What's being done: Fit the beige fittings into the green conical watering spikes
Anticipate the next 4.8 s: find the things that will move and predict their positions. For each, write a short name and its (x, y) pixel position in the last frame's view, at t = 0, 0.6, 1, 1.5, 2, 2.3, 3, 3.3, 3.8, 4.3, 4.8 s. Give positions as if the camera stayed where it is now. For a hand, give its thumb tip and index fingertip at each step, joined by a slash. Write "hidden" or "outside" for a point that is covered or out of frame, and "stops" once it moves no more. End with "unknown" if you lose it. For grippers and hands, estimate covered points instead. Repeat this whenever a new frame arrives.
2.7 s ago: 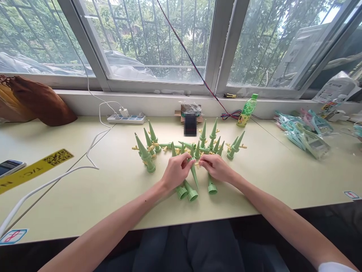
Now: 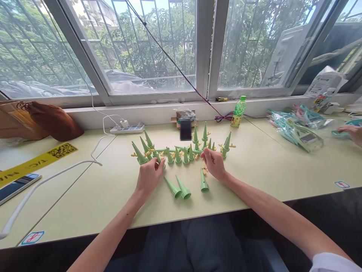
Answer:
green conical watering spike: (173, 188) (173, 188) (173, 188) (170, 191) (177, 185) (178, 169) (187, 158) (187, 157) (182, 158) stops
small beige fitting: hidden hidden hidden hidden hidden (209, 157) (207, 150) (200, 155) (205, 149) (203, 150) (199, 154)
left hand: (165, 161)/(159, 170) (167, 163)/(163, 167) (180, 184)/(175, 192) (187, 194)/(175, 196) (192, 191)/(181, 190) (190, 173)/(187, 168) (193, 168)/(189, 152) (196, 167)/(194, 159) (193, 163)/(188, 164) (192, 160)/(192, 164) (191, 158)/(190, 163)
right hand: (206, 149)/(202, 160) (205, 150)/(202, 161) (209, 146)/(209, 154) (212, 164)/(213, 164) (210, 166)/(209, 165) (210, 156)/(211, 161) (207, 147)/(209, 155) (200, 154)/(202, 159) (206, 147)/(207, 152) (206, 150)/(204, 151) (202, 155)/(199, 155)

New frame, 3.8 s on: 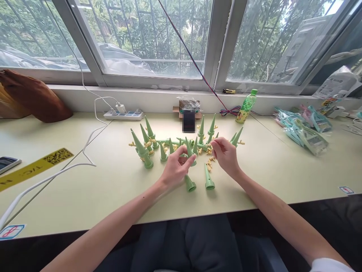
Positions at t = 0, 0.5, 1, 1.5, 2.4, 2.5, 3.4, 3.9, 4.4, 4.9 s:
green conical watering spike: (189, 152) (191, 152) (191, 152) (190, 153) (190, 156) (190, 156) (194, 159) (189, 155) (191, 159) (196, 164)
small beige fitting: (210, 144) (208, 145) (204, 148) (198, 155) (197, 157) stops
left hand: (197, 157)/(190, 158) (197, 154)/(195, 158) (195, 152)/(193, 157) (196, 153)/(190, 159) (197, 157)/(190, 161) (196, 157)/(191, 162) (197, 163)/(195, 167) (196, 158)/(190, 163) (196, 160)/(191, 166) (199, 168)/(200, 170)
right hand: (212, 142)/(212, 146) (212, 145)/(210, 146) (208, 150)/(204, 149) (201, 157)/(199, 158) (200, 159)/(198, 161) (200, 159)/(198, 160) (197, 159)/(199, 163) (197, 159)/(197, 160) (198, 158)/(200, 164) (197, 159)/(206, 169)

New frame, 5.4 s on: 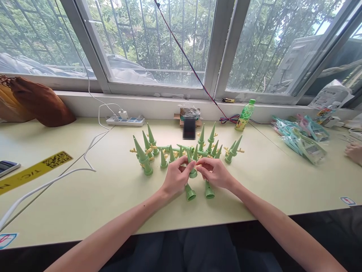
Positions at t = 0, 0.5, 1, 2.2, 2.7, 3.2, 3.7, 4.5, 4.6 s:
left hand: (196, 163)/(189, 170) (197, 169)/(192, 174) (197, 166)/(193, 172) (199, 172)/(201, 175) (196, 161)/(192, 169) (197, 171)/(198, 174) (195, 161)/(192, 168) (198, 169)/(196, 174) (197, 164)/(194, 170)
right hand: (197, 167)/(196, 169) (197, 169)/(202, 177) (198, 164)/(204, 173) (199, 162)/(209, 176) (198, 166)/(201, 172) (198, 164)/(208, 175) (199, 163)/(206, 172) (199, 161)/(208, 174) (199, 163)/(203, 170)

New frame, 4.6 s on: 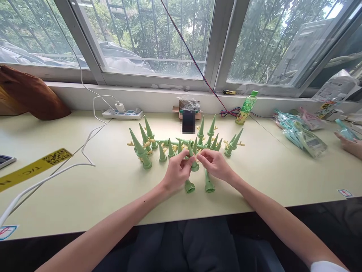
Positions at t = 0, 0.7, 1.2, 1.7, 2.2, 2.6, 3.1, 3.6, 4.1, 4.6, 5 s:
green conical watering spike: (193, 159) (195, 160) (190, 157) (192, 161) (193, 159) (193, 167) (191, 177) (192, 181) stops
green conical watering spike: (212, 127) (212, 127) (212, 127) (212, 127) (212, 127) (212, 127) (212, 127) (210, 129) (212, 126) (217, 113) (196, 158)
small beige fitting: (197, 157) (199, 163) (196, 158) (196, 160) (197, 159) (198, 168) (196, 174) (198, 178) stops
left hand: (195, 158)/(192, 164) (194, 163)/(194, 167) (193, 154)/(189, 161) (196, 157)/(193, 163) (196, 158)/(195, 163) (197, 161)/(192, 157) (193, 166)/(194, 170) (194, 165)/(193, 170) (195, 164)/(192, 172) (195, 165)/(192, 173) (196, 169)/(193, 177)
right hand: (197, 156)/(202, 164) (196, 157)/(205, 170) (198, 154)/(201, 164) (197, 160)/(207, 169) (196, 158)/(205, 169) (203, 150)/(204, 162) (206, 138)/(207, 143) (210, 122)/(213, 126) (211, 120)/(215, 125) (218, 106)/(223, 114) (194, 152)/(202, 157)

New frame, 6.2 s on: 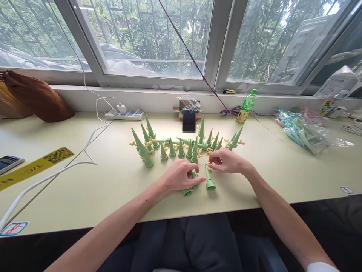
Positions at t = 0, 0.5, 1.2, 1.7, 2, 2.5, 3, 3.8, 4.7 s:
green conical watering spike: (194, 178) (194, 176) (192, 166) (189, 157) (191, 157) stops
small beige fitting: (200, 177) (200, 177) (199, 165) stops
left hand: (205, 179)/(198, 177) (204, 179)/(197, 178) (197, 172)/(196, 164) (194, 166)/(195, 159) (196, 167)/(197, 159) (195, 167)/(197, 159) (196, 166)/(197, 160) stops
right hand: (211, 166)/(216, 167) (212, 168)/(216, 169) (206, 160)/(207, 159) (206, 167)/(205, 165) (204, 165)/(202, 164) (201, 161)/(203, 168) (199, 162)/(202, 166) (198, 165)/(202, 166) (200, 160)/(207, 170)

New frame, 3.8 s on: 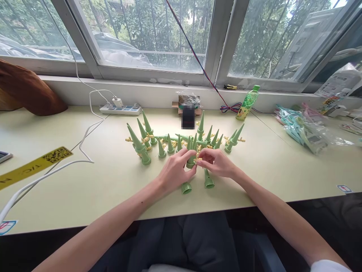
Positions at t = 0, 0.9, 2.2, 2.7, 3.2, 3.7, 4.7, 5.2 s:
green conical watering spike: (191, 155) (191, 155) (191, 154) (190, 154) (191, 155) (191, 154) (152, 127) (145, 131)
small beige fitting: (197, 160) (197, 160) (197, 160) (197, 158) (197, 159) (196, 158) (164, 131) (160, 133)
left hand: (195, 165)/(198, 158) (195, 165)/(198, 159) (196, 164)/(198, 159) (195, 163)/(197, 157) (196, 165)/(198, 159) (195, 164)/(197, 159) (164, 136)/(161, 129) (159, 136)/(157, 131)
right hand: (197, 162)/(200, 163) (198, 158)/(206, 168) (199, 159)/(209, 165) (197, 160)/(203, 164) (198, 159)/(209, 165) (197, 156)/(207, 167) (192, 153)/(193, 150) (192, 153)/(197, 159)

